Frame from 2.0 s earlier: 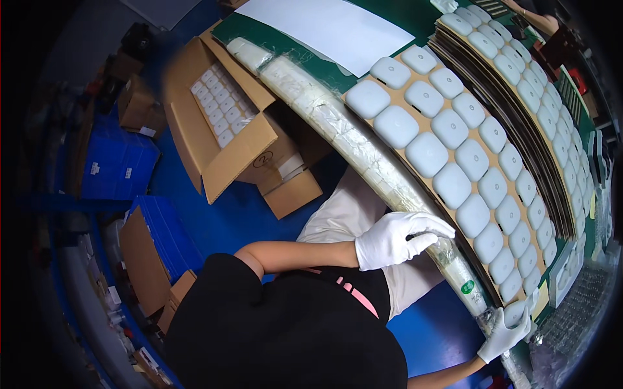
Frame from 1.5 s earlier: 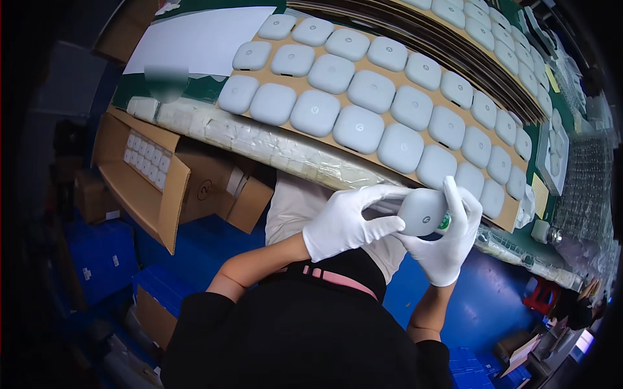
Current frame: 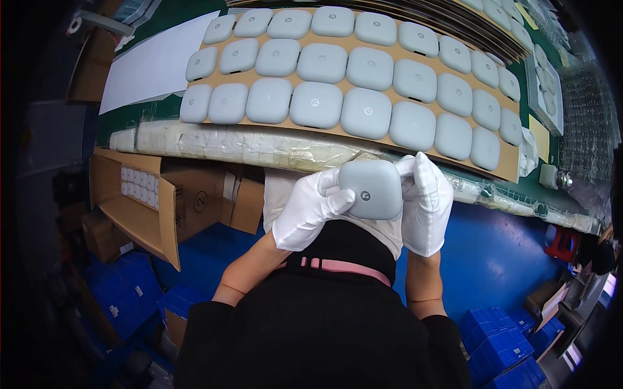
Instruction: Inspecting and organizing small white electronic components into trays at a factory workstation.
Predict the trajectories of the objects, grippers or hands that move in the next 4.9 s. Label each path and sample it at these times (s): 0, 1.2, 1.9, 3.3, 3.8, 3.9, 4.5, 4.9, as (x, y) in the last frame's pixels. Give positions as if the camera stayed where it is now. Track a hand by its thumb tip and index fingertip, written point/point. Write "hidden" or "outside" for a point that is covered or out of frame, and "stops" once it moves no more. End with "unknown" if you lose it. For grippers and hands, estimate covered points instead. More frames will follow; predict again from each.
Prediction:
white rounded square plastic shell: (371, 190) (386, 181) (389, 171) (376, 192) (426, 159) (426, 160) (528, 170) (509, 164)
left hand: (355, 194)/(362, 178) (347, 166)/(374, 166) (349, 161)/(370, 158) (364, 183)/(365, 182) (320, 160)/(351, 181) (318, 160)/(351, 181) (314, 161)/(347, 177) (307, 158)/(340, 175)
right hand: (421, 155)/(392, 175) (416, 157)/(392, 174) (413, 177)/(395, 165) (356, 241)/(362, 149) (489, 171)/(394, 112) (490, 172)/(396, 112) (510, 149)/(538, 160) (503, 159)/(524, 158)

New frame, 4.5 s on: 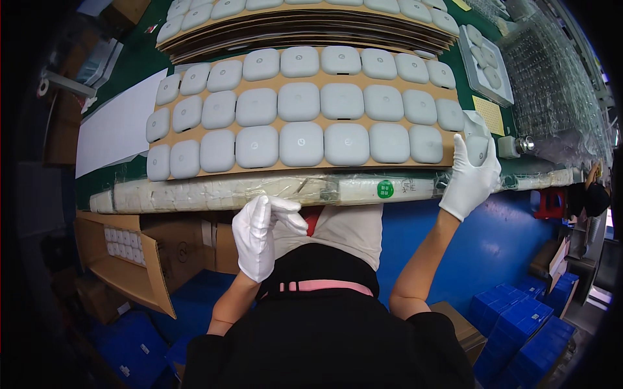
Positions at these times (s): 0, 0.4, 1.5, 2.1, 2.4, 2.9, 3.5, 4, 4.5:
white rounded square plastic shell: (475, 150) (456, 150) (454, 140) stops
white rounded square plastic shell: (425, 144) (425, 144) (425, 144) (430, 154) (437, 162) (368, 199) (346, 203) (342, 210) (345, 216)
left hand: (262, 198)/(295, 205) (255, 197)/(289, 205) (267, 195)/(294, 202) (301, 197)/(321, 202) (319, 200)/(336, 201) (351, 229)/(345, 184) (335, 226)/(332, 200) (326, 217)/(333, 193) (322, 209)/(339, 202)
right hand: (452, 136)/(487, 137) (450, 147)/(473, 139) (430, 157)/(449, 127) (434, 168)/(436, 139) (437, 173)/(444, 149) (373, 201)/(373, 177) (346, 208)/(369, 178) (332, 247)/(365, 169) (344, 275)/(347, 180)

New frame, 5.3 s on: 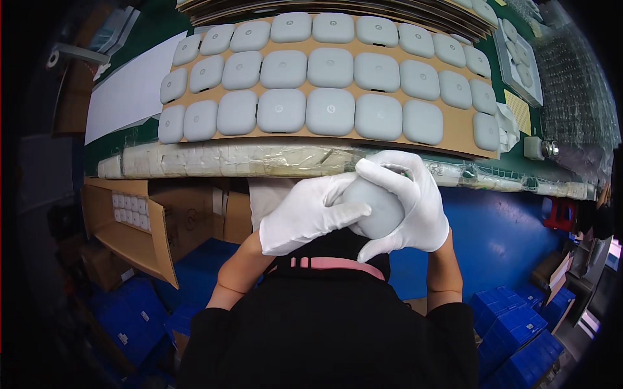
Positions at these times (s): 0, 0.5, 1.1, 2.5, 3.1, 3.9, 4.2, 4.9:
white rounded square plastic shell: (374, 207) (370, 209) (407, 156) (460, 136) (461, 122) stops
white rounded square plastic shell: (422, 123) (422, 123) (422, 123) (422, 123) (422, 123) (422, 123) (427, 131) (383, 166)
left hand: (358, 192)/(368, 182) (360, 200)/(368, 193) (302, 158)/(343, 164) (309, 167)/(340, 164) (319, 170)/(345, 167) (335, 176)/(357, 174) (347, 173)/(365, 170) (374, 198)/(373, 158)
right hand: (353, 257)/(357, 165) (347, 261)/(351, 165) (454, 145)/(371, 120) (442, 152)/(473, 132) (468, 126)/(497, 113) (420, 143)/(433, 106) (435, 147)/(436, 117) (395, 183)/(396, 160)

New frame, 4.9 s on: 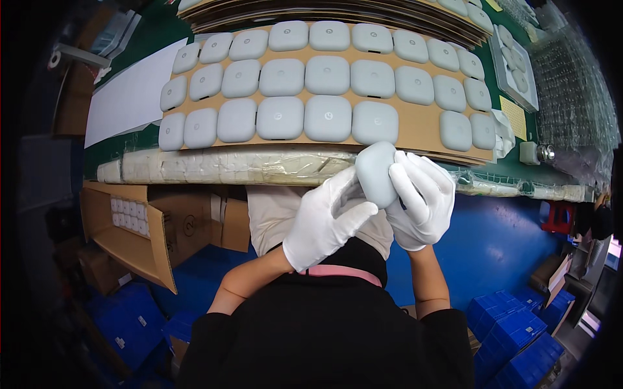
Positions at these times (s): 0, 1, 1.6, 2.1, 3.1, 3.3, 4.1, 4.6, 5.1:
white rounded square plastic shell: (378, 174) (371, 191) (374, 195) (372, 182) (422, 133) (416, 136) (417, 118) stops
white rounded square plastic shell: (375, 124) (375, 124) (375, 124) (375, 124) (375, 124) (375, 124) (375, 124) (381, 127) (350, 191)
left hand: (370, 205)/(368, 166) (351, 186)/(359, 154) (353, 189)/(358, 155) (338, 174)/(345, 169) (348, 178)/(365, 175) (343, 181)/(360, 180) (333, 183)/(349, 180) (324, 167)/(342, 161) (346, 197)/(348, 174)
right hand: (390, 190)/(391, 168) (352, 222)/(388, 145) (367, 216)/(377, 168) (415, 165)/(375, 171) (436, 150)/(441, 124) (417, 155)/(423, 129) (381, 147)/(393, 110) (403, 139)/(396, 115) (374, 199)/(366, 180)

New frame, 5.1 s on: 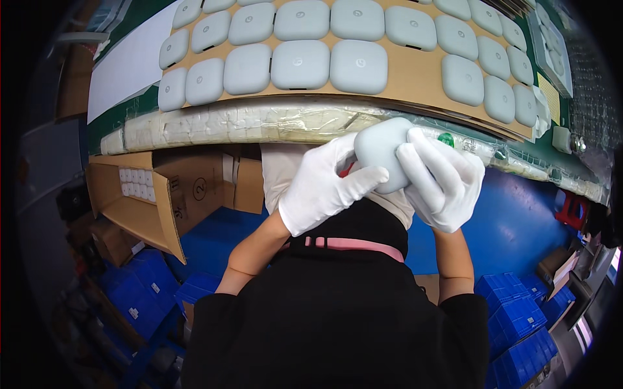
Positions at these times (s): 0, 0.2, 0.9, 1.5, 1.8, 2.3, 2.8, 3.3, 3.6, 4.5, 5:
white rounded square plastic shell: (386, 155) (379, 144) (382, 161) (393, 165) (389, 161) (382, 163) (442, 137) (448, 125) (419, 83) (415, 65) (415, 65)
white rounded square plastic shell: (358, 67) (358, 67) (358, 67) (358, 67) (358, 67) (358, 67) (358, 67) (358, 67) (358, 67) (358, 67) (357, 107)
left hand: (380, 161)/(382, 134) (373, 172)/(373, 142) (363, 168)/(371, 144) (354, 150)/(381, 147) (334, 142)/(386, 145) (378, 194)/(373, 160) (324, 147)/(354, 136) (320, 140)/(350, 136) (317, 142)/(342, 136) (324, 135)/(346, 124) (338, 111)/(353, 101)
right hand: (409, 166)/(405, 143) (384, 164)/(392, 142) (365, 195)/(413, 116) (367, 215)/(406, 119) (367, 213)/(403, 119) (362, 178)/(384, 128) (495, 166)/(408, 94) (395, 180)/(444, 87) (407, 115)/(418, 57) (367, 94)/(366, 43) (374, 130)/(371, 68)

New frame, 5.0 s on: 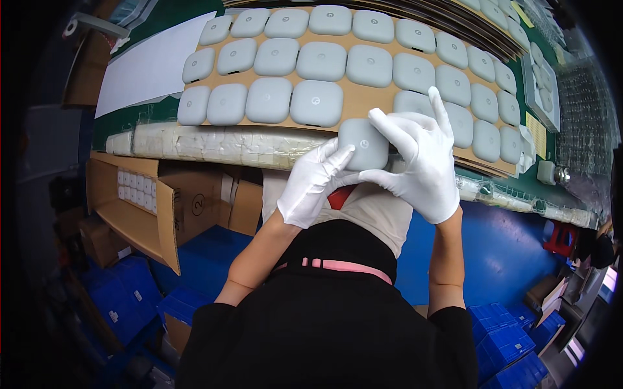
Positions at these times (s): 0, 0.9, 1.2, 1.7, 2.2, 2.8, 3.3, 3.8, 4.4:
white rounded square plastic shell: (363, 145) (370, 166) (373, 172) (382, 175) (373, 170) (380, 186) (383, 166) (369, 160) (368, 112)
left hand: (346, 147)/(358, 139) (355, 184)/(353, 158) (364, 189)/(359, 161) (366, 182)/(367, 160) (350, 173)/(356, 154) (346, 160)/(370, 160) (344, 162)/(363, 154) (352, 157)/(358, 150) (329, 151)/(350, 145)
right hand: (375, 166)/(379, 113) (368, 180)/(389, 130) (356, 195)/(383, 128) (349, 224)/(386, 135) (369, 261)/(368, 221) (396, 184)/(389, 156) (416, 147)/(399, 149) (400, 173)/(398, 139) (381, 136)/(375, 102)

